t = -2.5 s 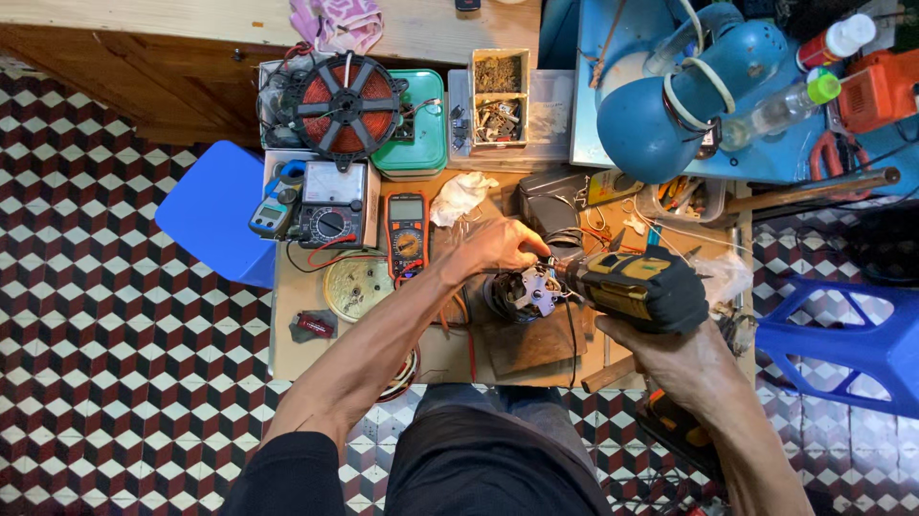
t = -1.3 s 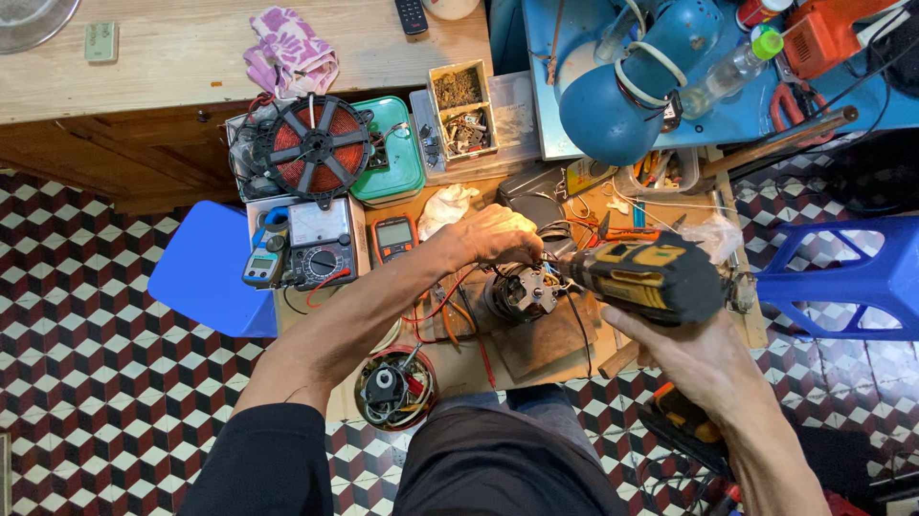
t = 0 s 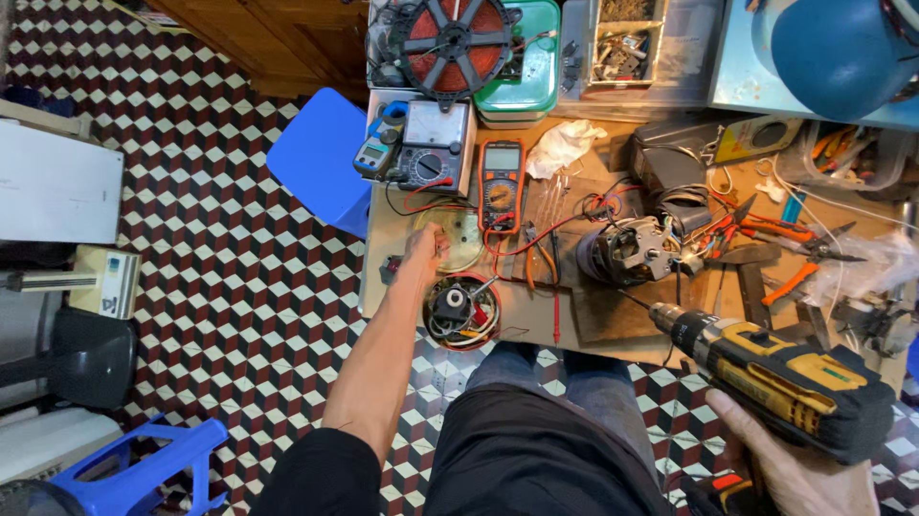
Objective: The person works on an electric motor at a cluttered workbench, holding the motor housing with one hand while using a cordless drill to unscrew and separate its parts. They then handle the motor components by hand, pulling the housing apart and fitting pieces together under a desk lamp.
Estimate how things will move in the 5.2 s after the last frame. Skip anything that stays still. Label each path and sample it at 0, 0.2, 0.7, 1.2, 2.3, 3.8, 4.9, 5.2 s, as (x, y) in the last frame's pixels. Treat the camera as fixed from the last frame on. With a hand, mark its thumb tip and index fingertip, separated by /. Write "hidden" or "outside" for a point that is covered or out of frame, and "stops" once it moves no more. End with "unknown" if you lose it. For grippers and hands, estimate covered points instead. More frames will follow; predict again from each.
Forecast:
yellow and black cordless drill: (775, 384) (781, 385) (785, 381) (777, 372) (753, 346) (784, 330) (836, 287) (797, 273)
left hand: (439, 214)/(444, 217) (455, 223)/(448, 212) (626, 300)/(607, 227) (620, 290)/(605, 229) (614, 289)/(603, 232) (629, 280)/(639, 288) (450, 248)/(437, 240) (530, 282)/(506, 247)
right hand: (715, 404)/(729, 384) (720, 411)/(731, 402) (724, 398)/(737, 378) (719, 393)/(736, 376) (749, 404)/(689, 359) (761, 359)/(753, 323) (817, 287)/(804, 270) (786, 279)/(786, 282)

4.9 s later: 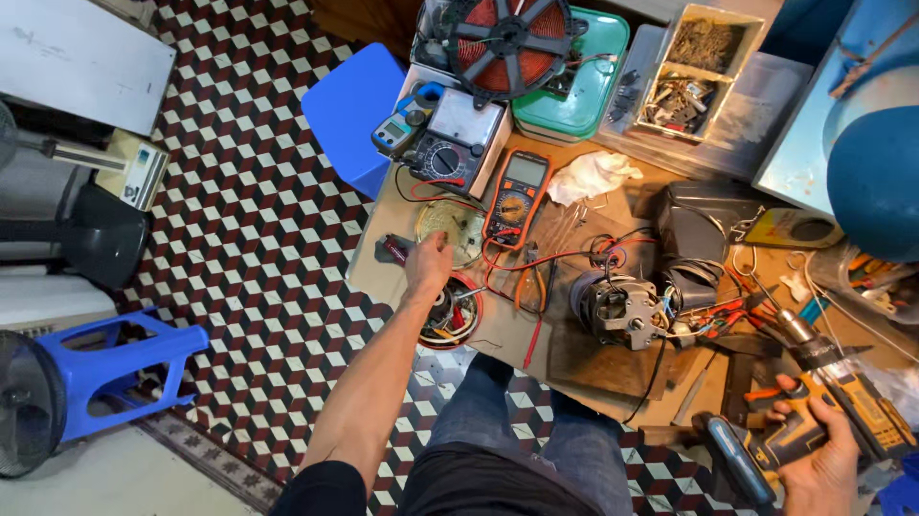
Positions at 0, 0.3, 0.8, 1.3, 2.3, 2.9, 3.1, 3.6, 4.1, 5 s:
yellow and black cordless drill: (833, 401) (799, 373) (818, 373) stops
motor stator with copper windings: (619, 308) (619, 308) (610, 308) (647, 308) (631, 256) (638, 265) (638, 282) (623, 299) stops
motor rotor with shaft and front housing: hidden hidden hidden hidden hidden (613, 303) (613, 314) (599, 327) stops
metal motor end cover with wires: (633, 312) (633, 312) (621, 304) (659, 301) (659, 235) (661, 277) (661, 285) (655, 307) stops
left hand: (455, 240)/(445, 228) (517, 302)/(504, 261) (591, 318)/(594, 264) (623, 329)/(629, 268) (658, 270)/(601, 220) (623, 263)/(618, 256) (620, 281)/(615, 276) (601, 293)/(594, 295) (603, 298)/(595, 295) (600, 290)/(590, 303)
right hand: (812, 395)/(806, 373) (783, 376)/(784, 378) (580, 330)/(654, 279) (616, 321)/(693, 276) (683, 209)/(670, 208) (703, 283)/(663, 288) (671, 264)/(652, 270) (669, 285)/(651, 299) (672, 295)/(654, 303) (678, 294)/(658, 303)

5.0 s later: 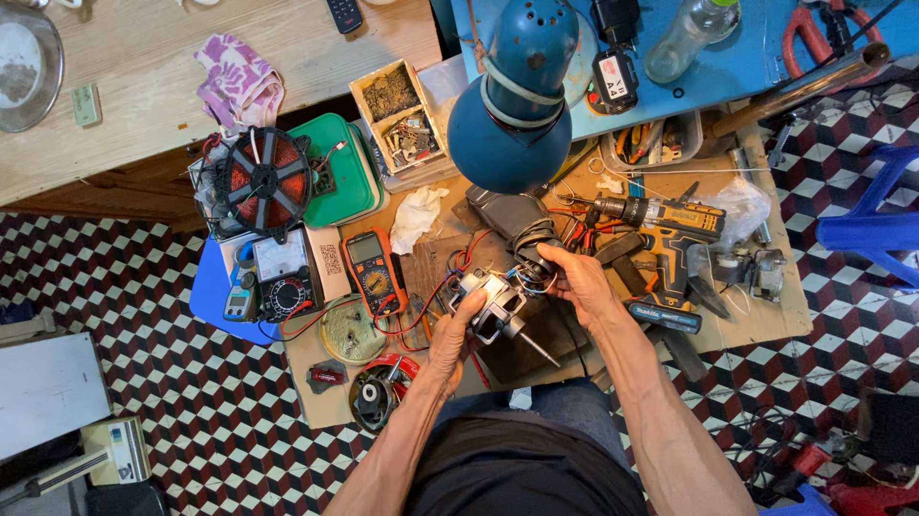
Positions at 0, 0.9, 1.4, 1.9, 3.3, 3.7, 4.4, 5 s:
motor stator with copper windings: (487, 298) (505, 292) (498, 301) (498, 304) (489, 310) (484, 305) stops
motor rotor with shaft and front housing: (504, 321) (523, 320) (511, 328) (508, 332) (492, 328) (480, 323) (481, 324) (473, 326)
metal motor end cover with wires: (534, 274) (576, 260) (563, 268) (559, 283) (541, 298) (532, 292) (540, 277) (536, 277)
left hand: (477, 296)/(492, 303) (500, 293)/(519, 296) (494, 295)/(510, 316) (494, 294)/(509, 313) (475, 285)/(499, 297) (465, 283)/(497, 302) (463, 284)/(495, 304) (457, 286)/(490, 306)
right hand: (545, 249)/(541, 264) (588, 230)/(578, 235) (570, 236)/(563, 246) (589, 297)/(571, 291) (556, 300)/(543, 294) (539, 303)/(530, 285) (532, 293)/(534, 291) (525, 299)/(523, 289)

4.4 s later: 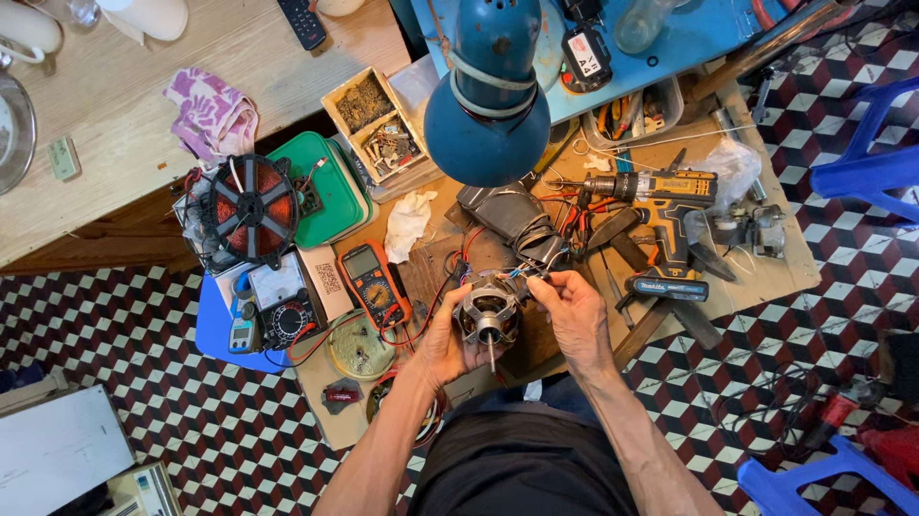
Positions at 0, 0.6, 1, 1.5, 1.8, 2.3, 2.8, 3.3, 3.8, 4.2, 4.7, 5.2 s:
motor stator with copper windings: (490, 302) (489, 300) (494, 305) (506, 314) (504, 315) (504, 314) (505, 318) (510, 316) (516, 319) (516, 318) (515, 314) (512, 310)
motor rotor with shaft and front housing: (488, 322) (480, 326) (506, 327) (519, 321) (520, 322) (515, 320) (513, 318) (532, 322) (545, 322) stops
left hand: (465, 285)/(500, 300) (458, 288)/(494, 303) (479, 298)/(502, 302) (490, 292)/(509, 292) (489, 293)/(509, 292) (486, 288)/(510, 300) (482, 282)/(510, 293) (503, 293)/(524, 303) (525, 303)/(531, 300) (527, 301)/(530, 303) (522, 296)/(527, 299) (520, 292)/(522, 292)
right hand: (535, 284)/(536, 282) (528, 291)/(525, 281) (555, 288)/(552, 271) (566, 282)/(562, 262) (561, 286)/(562, 263) (559, 286)/(554, 270) (558, 307)/(551, 284) (517, 352)/(562, 291) (525, 346)/(562, 281) stops

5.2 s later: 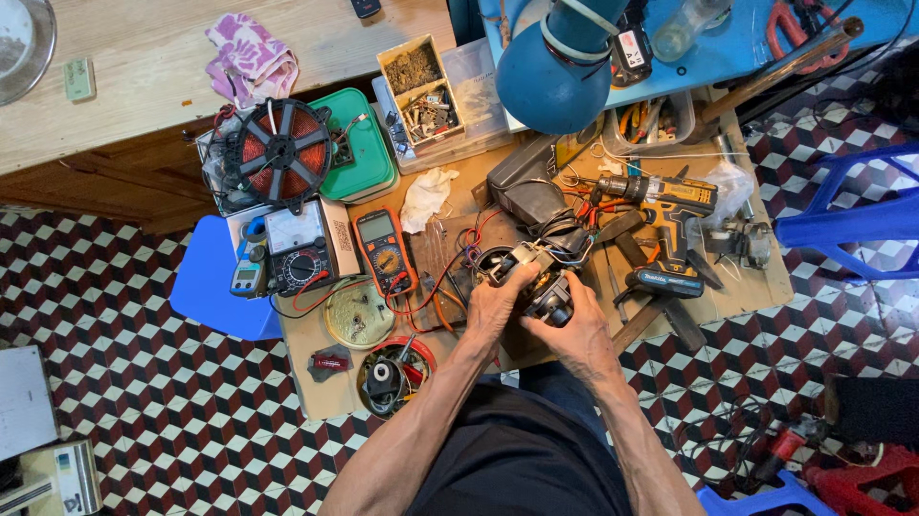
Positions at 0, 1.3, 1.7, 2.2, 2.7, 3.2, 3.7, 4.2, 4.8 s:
motor stator with copper windings: (533, 272) (509, 269) (511, 271) stops
motor rotor with shaft and front housing: (550, 301) (569, 320) (598, 309) (581, 296) (570, 295) (575, 286) (565, 248) (557, 231) (556, 229)
left hand: (531, 270)/(527, 277) (497, 255)/(511, 272) (483, 248)/(520, 276) (472, 252)/(519, 297) (467, 263)/(512, 310) (444, 282)/(465, 322) (531, 245)/(528, 220) (521, 232)/(520, 216) (518, 228)/(517, 219)
right hand: (526, 324)/(568, 269) (561, 352)/(578, 295) (596, 342)/(604, 300) (580, 330)/(591, 283) (567, 332)/(579, 279) (567, 324)/(590, 269) (558, 292)/(584, 218) (557, 276)/(573, 194) (556, 275)/(570, 195)

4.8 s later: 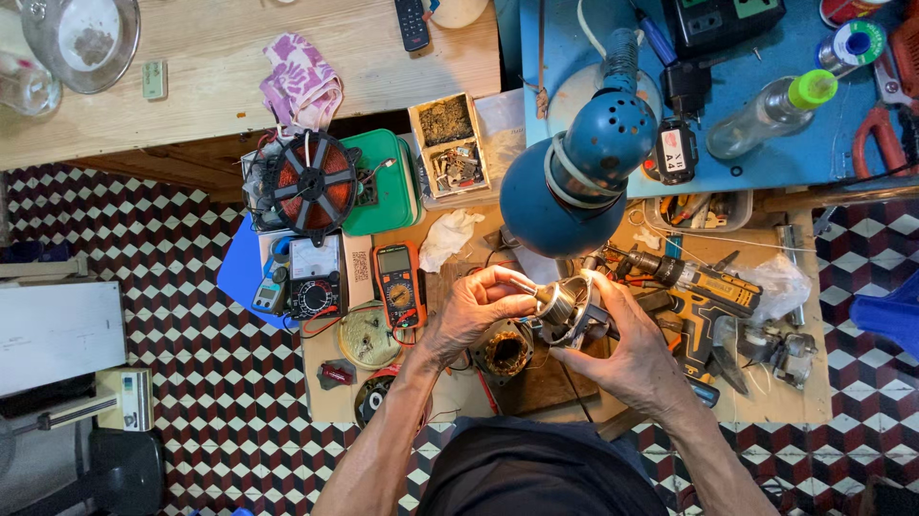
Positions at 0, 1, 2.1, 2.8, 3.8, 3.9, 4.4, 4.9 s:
motor rotor with shaft and front housing: (566, 308) (559, 312) (563, 316) (560, 322) (553, 327) (551, 329) (559, 344) (605, 352)
left hand: (526, 302)/(529, 286) (513, 299)/(522, 284) (520, 302)/(524, 291) (511, 306)/(522, 288) (503, 308)/(505, 296) (497, 307)/(501, 295) (448, 292)/(451, 283) (501, 269)/(500, 256)
right hand: (555, 357)/(590, 273) (550, 356)/(579, 276) (554, 365)/(588, 281) (549, 369)/(581, 286) (546, 372)/(573, 294) (541, 375)/(572, 293) (543, 385)/(582, 308) (594, 390)/(621, 330)

